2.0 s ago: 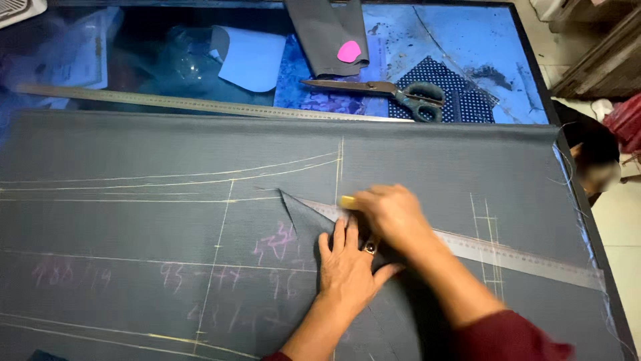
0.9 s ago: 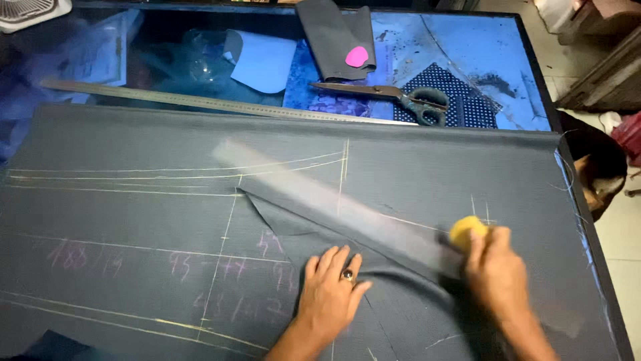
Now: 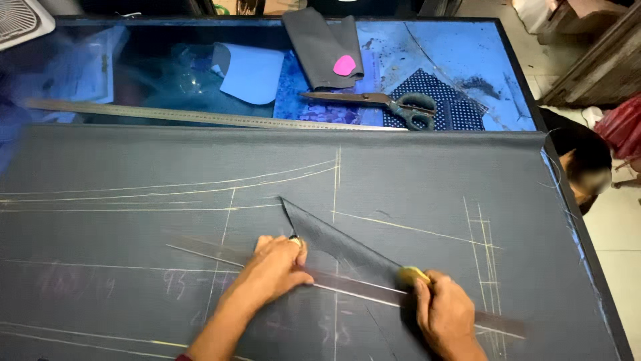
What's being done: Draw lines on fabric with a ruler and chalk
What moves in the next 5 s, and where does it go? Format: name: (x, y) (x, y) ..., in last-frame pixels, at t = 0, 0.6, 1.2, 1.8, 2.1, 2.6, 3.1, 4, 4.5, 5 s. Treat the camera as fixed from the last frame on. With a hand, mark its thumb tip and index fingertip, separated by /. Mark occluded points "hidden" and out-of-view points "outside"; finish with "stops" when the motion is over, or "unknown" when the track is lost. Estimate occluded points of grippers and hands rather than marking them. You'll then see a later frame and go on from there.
clear plastic ruler: (346, 285) (317, 225) (300, 212) (277, 208) (278, 208) (267, 203) (264, 197) (267, 169) (275, 157) (287, 136)
yellow tailor's chalk: (414, 276) (432, 222) (447, 228) (448, 229) (447, 229) (441, 230) (405, 221) (379, 215) (362, 205) (356, 202)
left hand: (313, 285)/(298, 270) (284, 207)/(273, 207) (260, 200)/(243, 199) (258, 196)/(238, 195) (256, 197)/(236, 197) (256, 194)/(234, 197) (257, 191)/(236, 193) (262, 163)/(244, 159) (271, 150)/(259, 142) (287, 133)/(277, 126)
right hand: (418, 282)/(420, 286) (445, 222)/(444, 222) (453, 233)/(451, 228) (454, 234)/(452, 229) (453, 233)/(450, 229) (449, 232)/(443, 229) (410, 224)/(405, 220) (386, 220)/(381, 216) (366, 212)/(363, 206) (359, 209)/(358, 205)

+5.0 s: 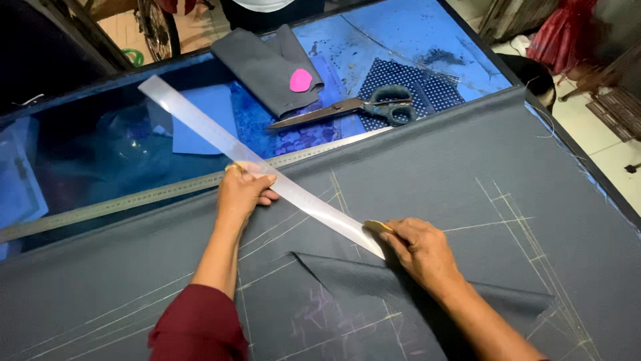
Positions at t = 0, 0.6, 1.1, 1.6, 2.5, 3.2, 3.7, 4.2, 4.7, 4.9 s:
clear plastic ruler: (275, 182) (289, 168) (299, 160) (305, 154) (269, 152) (264, 226) (343, 269) (329, 267) (327, 255) (326, 252)
yellow tailor's chalk: (378, 227) (362, 216) (354, 210) (347, 197) (344, 190) (545, 196) (509, 189) (480, 203) (424, 220) (408, 223)
left hand: (273, 177)/(257, 171) (286, 161)/(273, 153) (294, 153)/(285, 141) (303, 149)/(293, 137) (265, 142)/(248, 138) (244, 226)/(229, 225) (312, 274)/(296, 285) (320, 265)/(299, 274) (304, 255)/(284, 262) (304, 252)/(284, 258)
right hand: (384, 234)/(381, 229) (366, 227)/(364, 221) (358, 220)/(359, 218) (349, 205)/(353, 206) (349, 198)/(353, 196) (545, 200)/(545, 204) (519, 192)/(507, 188) (485, 207)/(479, 203) (433, 222)/(428, 219) (417, 227)/(413, 224)

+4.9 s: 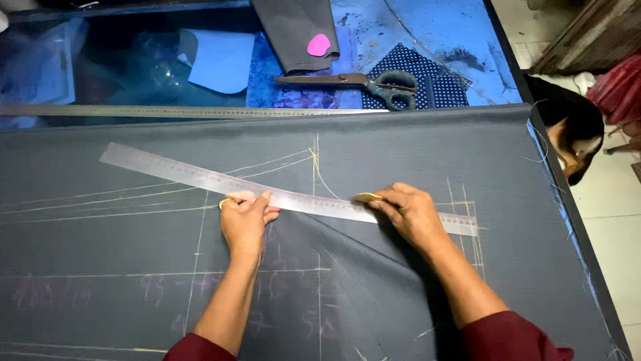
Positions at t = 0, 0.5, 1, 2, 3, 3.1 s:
clear plastic ruler: (285, 200) (288, 182) (293, 161) (301, 134) (132, 230) (115, 254)
yellow tailor's chalk: (367, 197) (358, 197) (345, 188) (326, 161) (319, 164) (296, 162)
left hand: (267, 195)/(250, 196) (268, 170)/(255, 168) (284, 149)/(272, 145) (302, 134)/(295, 127) (112, 261)/(111, 238) (84, 265)/(87, 264)
right hand: (374, 202)/(370, 198) (363, 205)/(361, 199) (349, 197)/(348, 192) (326, 171)/(330, 170) (319, 166)/(317, 161) (297, 165)/(292, 155)

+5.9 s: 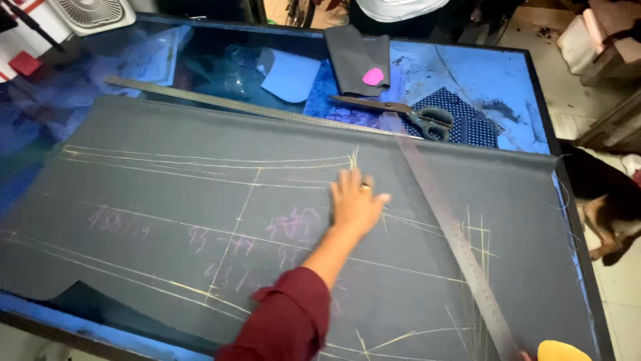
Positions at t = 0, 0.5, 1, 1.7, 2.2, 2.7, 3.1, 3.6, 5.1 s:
clear plastic ruler: hidden (444, 250) (390, 237) (378, 255) (340, 264) (299, 321) outside outside outside
yellow tailor's chalk: hidden outside (494, 282) (503, 292) (468, 283) (470, 349) outside outside outside
left hand: (386, 196)/(368, 181) (430, 309)/(426, 287) (398, 334)/(398, 303) (396, 329)/(397, 314) (336, 307)/(340, 300) (298, 324)/(282, 315) outside outside outside

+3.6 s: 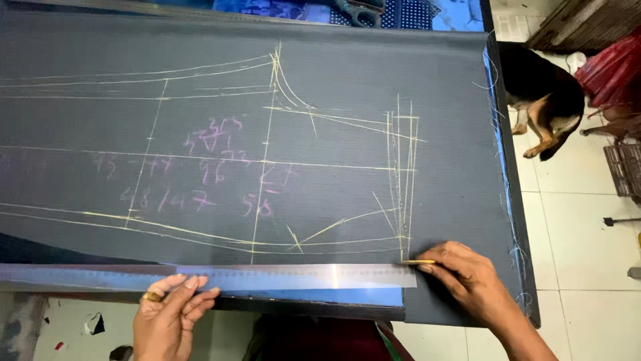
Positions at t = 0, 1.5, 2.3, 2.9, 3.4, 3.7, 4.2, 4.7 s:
clear plastic ruler: (190, 277) (151, 272) (119, 251) (107, 235) (105, 225) (97, 223) (100, 225) (107, 225)
yellow tailor's chalk: (419, 262) (397, 266) (351, 263) (314, 258) (282, 251) (249, 244) (219, 237) (219, 238)
left hand: (190, 281)/(179, 281) (192, 274)/(175, 274) (160, 257)/(141, 260) (148, 242)/(144, 249) (134, 233)/(111, 239) (126, 227)/(116, 238) stops
right hand: (425, 268)/(417, 261) (409, 273)/(400, 265) (361, 271)/(354, 260) (316, 267)/(314, 256) (286, 258)/(284, 249) (250, 250)/(250, 242) (220, 242)/(220, 235) (221, 242)/(219, 236)

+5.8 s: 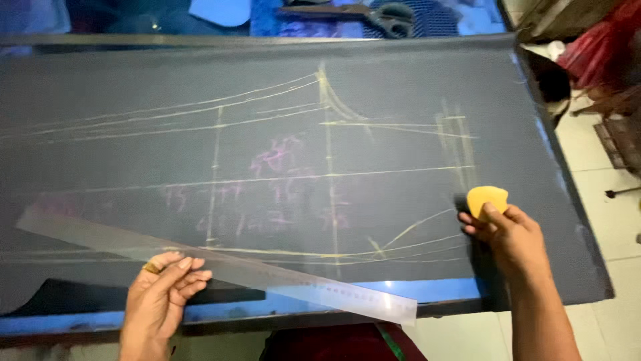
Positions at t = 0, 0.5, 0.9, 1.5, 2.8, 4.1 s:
clear plastic ruler: (215, 266) (332, 215) (345, 222) (291, 291) (264, 298) (202, 280)
yellow tailor's chalk: (487, 202) (514, 217) (491, 230) (498, 264) (475, 271) (392, 273)
left hand: (188, 265)/(182, 259) (324, 209)/(313, 202) (325, 205)/(314, 205) (265, 299)/(258, 298) (274, 295)/(248, 304) (235, 280)/(222, 294)
right hand: (484, 206)/(481, 206) (515, 221)/(508, 222) (496, 235)/(488, 235) (510, 268)/(495, 261) (489, 274)/(476, 268) (403, 278)/(391, 271)

